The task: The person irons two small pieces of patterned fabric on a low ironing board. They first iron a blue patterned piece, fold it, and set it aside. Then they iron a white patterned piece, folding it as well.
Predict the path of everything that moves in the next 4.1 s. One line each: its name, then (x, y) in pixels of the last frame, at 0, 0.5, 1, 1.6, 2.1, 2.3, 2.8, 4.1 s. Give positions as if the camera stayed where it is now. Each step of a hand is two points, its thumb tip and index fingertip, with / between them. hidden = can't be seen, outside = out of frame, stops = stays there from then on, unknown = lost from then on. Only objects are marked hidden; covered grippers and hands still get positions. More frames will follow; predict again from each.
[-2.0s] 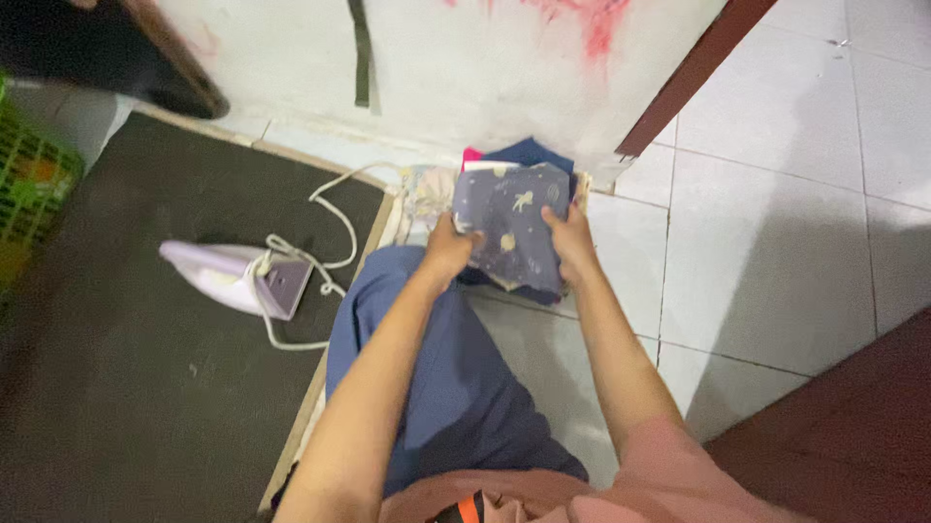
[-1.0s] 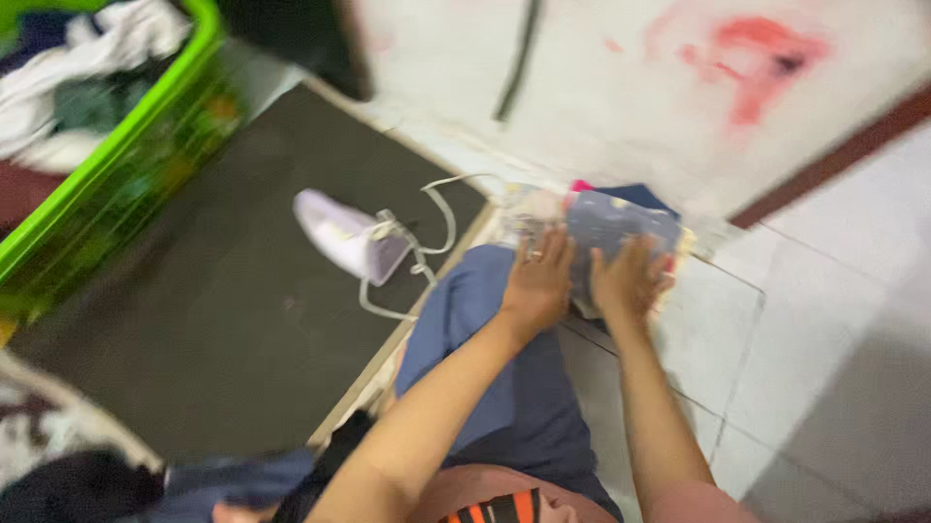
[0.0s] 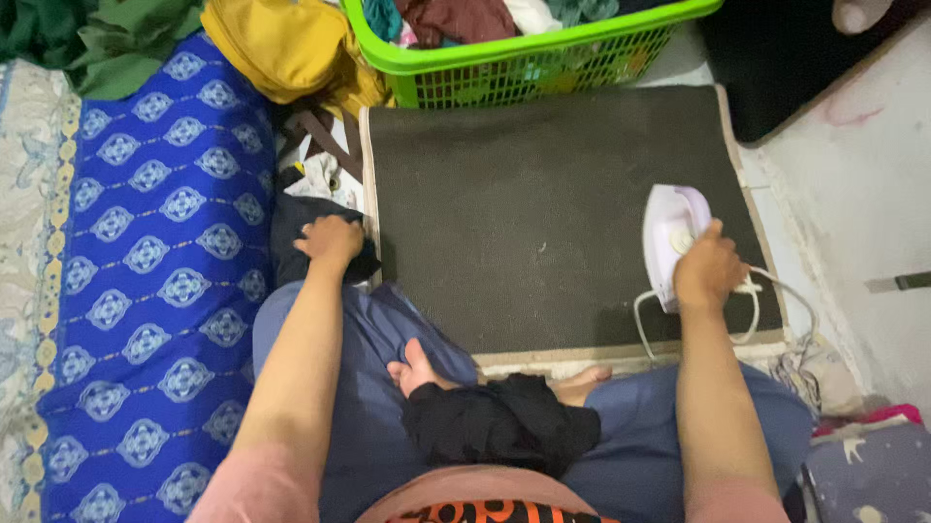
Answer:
lilac and white iron: (678, 244) (729, 249) stops
black garment with yellow trim: (317, 240) (469, 227) (765, 511) (614, 332) (521, 303) (506, 294) hidden hidden
white patterned pants with blue stripes: hidden (319, 246) (319, 246) (319, 246) (319, 246) (319, 246) (315, 240) (457, 259)
small crumpled grey-white cloth: (323, 180) (323, 180) (323, 180) (323, 180) (323, 180) (323, 180) (359, 195) (368, 153)
left hand: (356, 227)/(341, 223) (338, 161)/(406, 142) (363, 208)/(423, 186) (462, 271)/(494, 247) (523, 294)/(528, 271) (506, 279)/(513, 260) (345, 220)/(315, 192) (385, 208)/(375, 191)
right hand: (705, 241)/(714, 231) (534, 247)/(579, 210) (455, 317)/(471, 276) (566, 329)/(630, 253) (511, 321)/(559, 233) (530, 301)/(542, 251) (724, 335)/(720, 302) (732, 220)/(732, 217)

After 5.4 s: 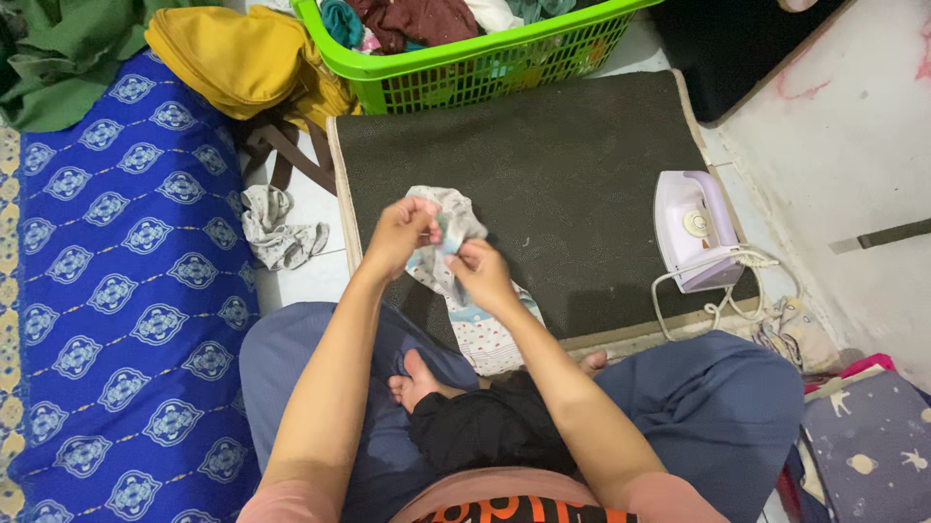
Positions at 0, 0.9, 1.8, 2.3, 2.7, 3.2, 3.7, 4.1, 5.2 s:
lilac and white iron: (698, 228) (698, 228) (698, 228) (698, 228) (698, 228) (698, 228) (677, 215) (551, 255) (527, 258)
white patterned pants with blue stripes: (458, 276) (484, 242) (452, 255) (557, 39) (486, 216) (472, 228) (472, 226) (462, 231) (463, 220)
left hand: (435, 210)/(439, 215) (370, 175)/(403, 175) (321, 168)/(333, 151) unknown
right hand: (448, 258)/(448, 249) (590, 200)/(606, 167) (574, 250)/(566, 244) (799, 70)/(786, 54) (623, 239)/(616, 237) (658, 211)/(679, 188) (677, 197)/(705, 193) (520, 264)/(548, 252) (507, 259)/(529, 245)

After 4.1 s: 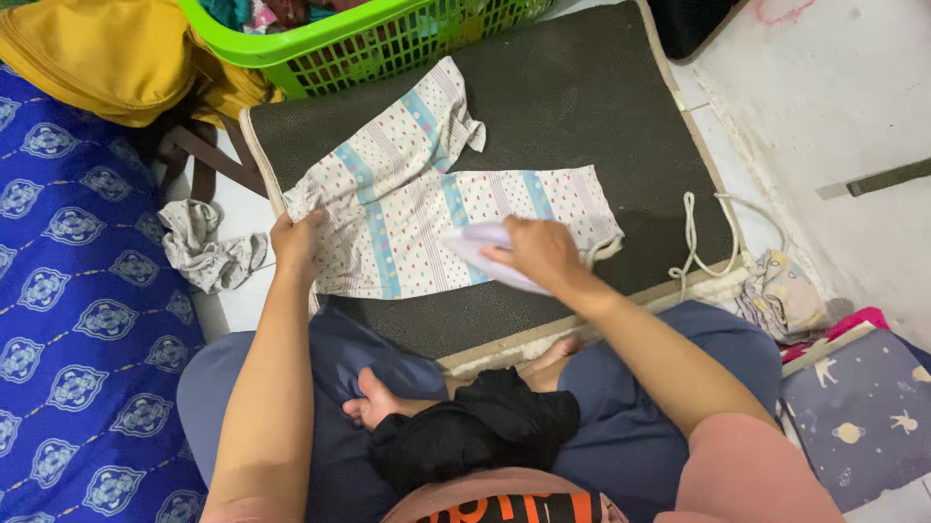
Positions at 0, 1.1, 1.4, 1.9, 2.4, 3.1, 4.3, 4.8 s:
lilac and white iron: (509, 254) (482, 260) (479, 227) (457, 235) (417, 289) (393, 292) (358, 328) (558, 244)
white patterned pants with blue stripes: (422, 215) (419, 206) (426, 209) (416, 212) (414, 214) (400, 214) (419, 202) (418, 210)
left hand: (319, 214)/(315, 206) (348, 209)/(348, 185) (409, 195)/(426, 175) (371, 164)/(368, 123) (331, 257)/(295, 239) (328, 276)/(315, 277) (325, 275)/(318, 268) (328, 249)/(314, 245)
right hand: (485, 252)/(516, 233) (472, 246)/(495, 226) (470, 216)/(498, 199) (451, 233)/(481, 220) (424, 271)/(449, 253) (410, 260)/(439, 243) (378, 299)/(396, 272) (545, 202)/(576, 196)

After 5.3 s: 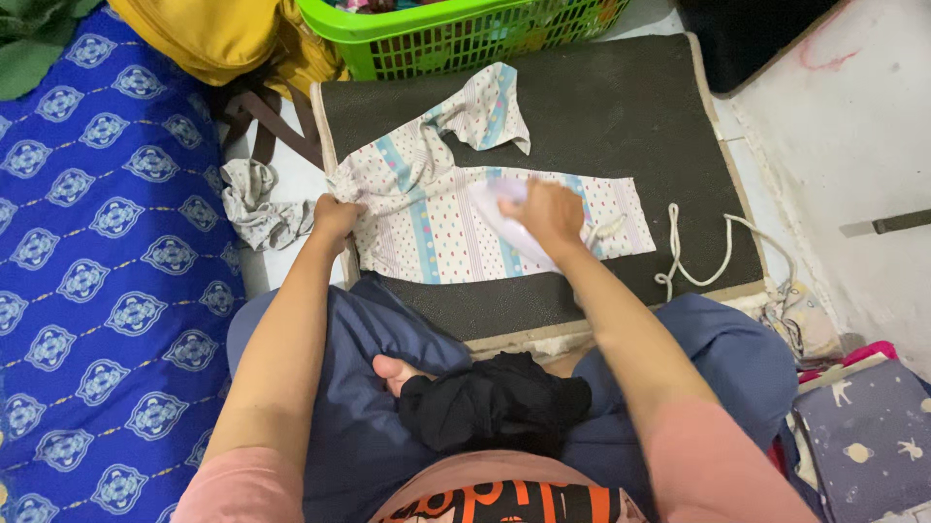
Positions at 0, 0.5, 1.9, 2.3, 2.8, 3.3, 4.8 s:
lilac and white iron: (521, 218) (465, 251) (629, 213) (722, 206) (752, 227) (752, 227) (733, 201)
white patterned pants with blue stripes: (458, 203) (449, 201) (466, 201) (475, 195) (479, 191) (494, 224) (490, 227)
left hand: (364, 208)/(354, 203) (374, 228)/(353, 218) (372, 242)/(389, 224) (394, 230)/(390, 208) (397, 203)/(404, 206) (372, 159)/(391, 166) (429, 220)/(430, 202)
right hand: (501, 210)/(528, 199) (460, 245)/(486, 230) (598, 192)/(630, 194) (664, 193)/(706, 166) (635, 207)/(629, 196) (700, 163)/(691, 170) (697, 181)/(724, 183)

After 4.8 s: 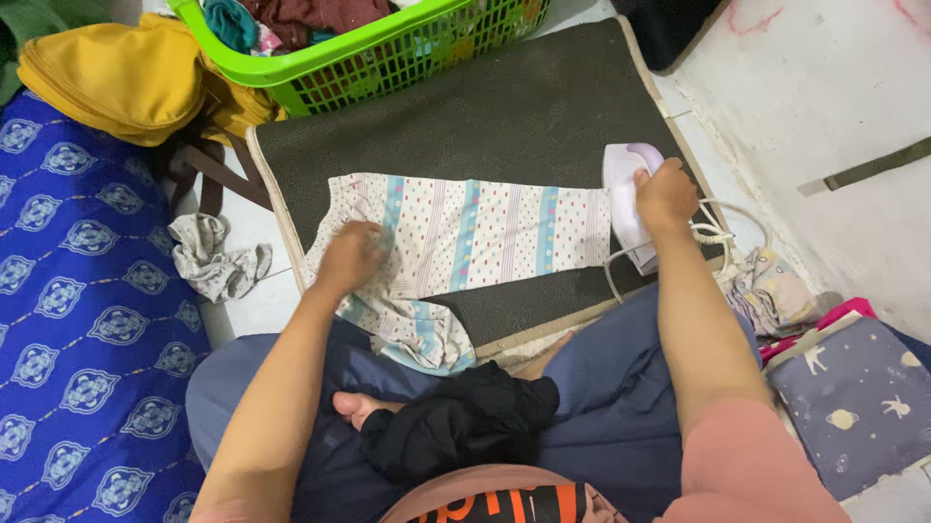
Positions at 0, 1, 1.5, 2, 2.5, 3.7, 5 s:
lilac and white iron: (640, 203) (533, 202) (530, 228) (474, 260) (442, 280) (415, 205) (324, 240)
white patterned pants with blue stripes: (441, 247) (433, 251) (430, 253) (418, 248) (416, 254) (424, 254) (409, 265)
left hand: (377, 251)/(376, 232) (351, 235)/(328, 216) (336, 208)/(329, 211) (321, 207)/(313, 209) (328, 216)/(310, 207) (354, 183)/(322, 171) (327, 223)/(313, 221)
right hand: (637, 171)/(665, 169) (527, 198)/(560, 188) (536, 218)/(567, 211) (483, 246)/(511, 227) (457, 268)/(484, 247) (436, 200)/(465, 195) (364, 219)/(393, 205)

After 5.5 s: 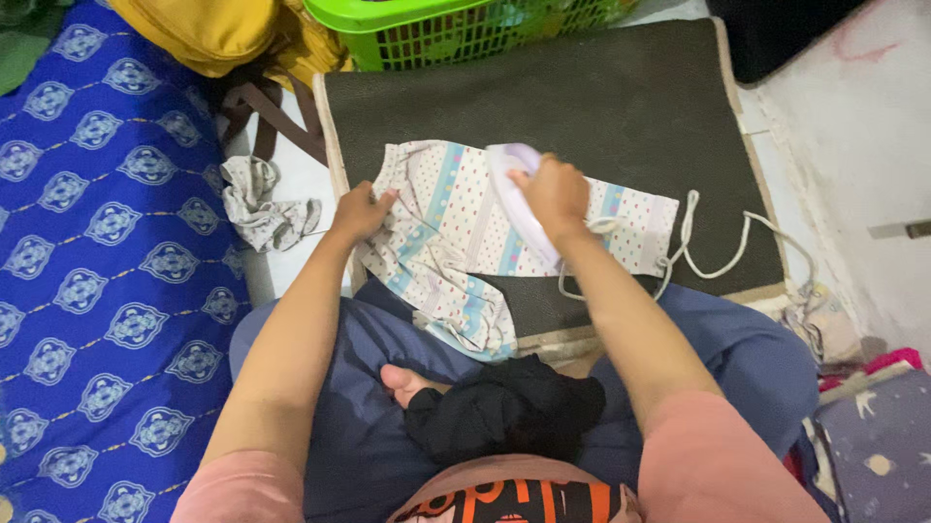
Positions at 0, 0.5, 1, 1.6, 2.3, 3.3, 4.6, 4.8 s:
lilac and white iron: (527, 200) (616, 239) (496, 206) (473, 247) (445, 226) (608, 219) (664, 229) (706, 203)
white patterned pants with blue stripes: (468, 230) (473, 231) (468, 235) (475, 239) (476, 246) (469, 230) stops
left hand: (397, 192)/(375, 198) (392, 184)/(376, 194) (382, 184)/(375, 190) (386, 191)/(377, 194) (382, 192)/(373, 194) (393, 202)/(370, 195) (388, 233)/(382, 212) (379, 232)/(369, 225)
right hand: (510, 176)/(542, 175) (600, 215)/(628, 220) (471, 194)/(502, 190) (450, 232)/(480, 222) (422, 212)/(452, 203) (592, 188)/(622, 194) (649, 209)/(687, 209) (696, 168)/(729, 182)

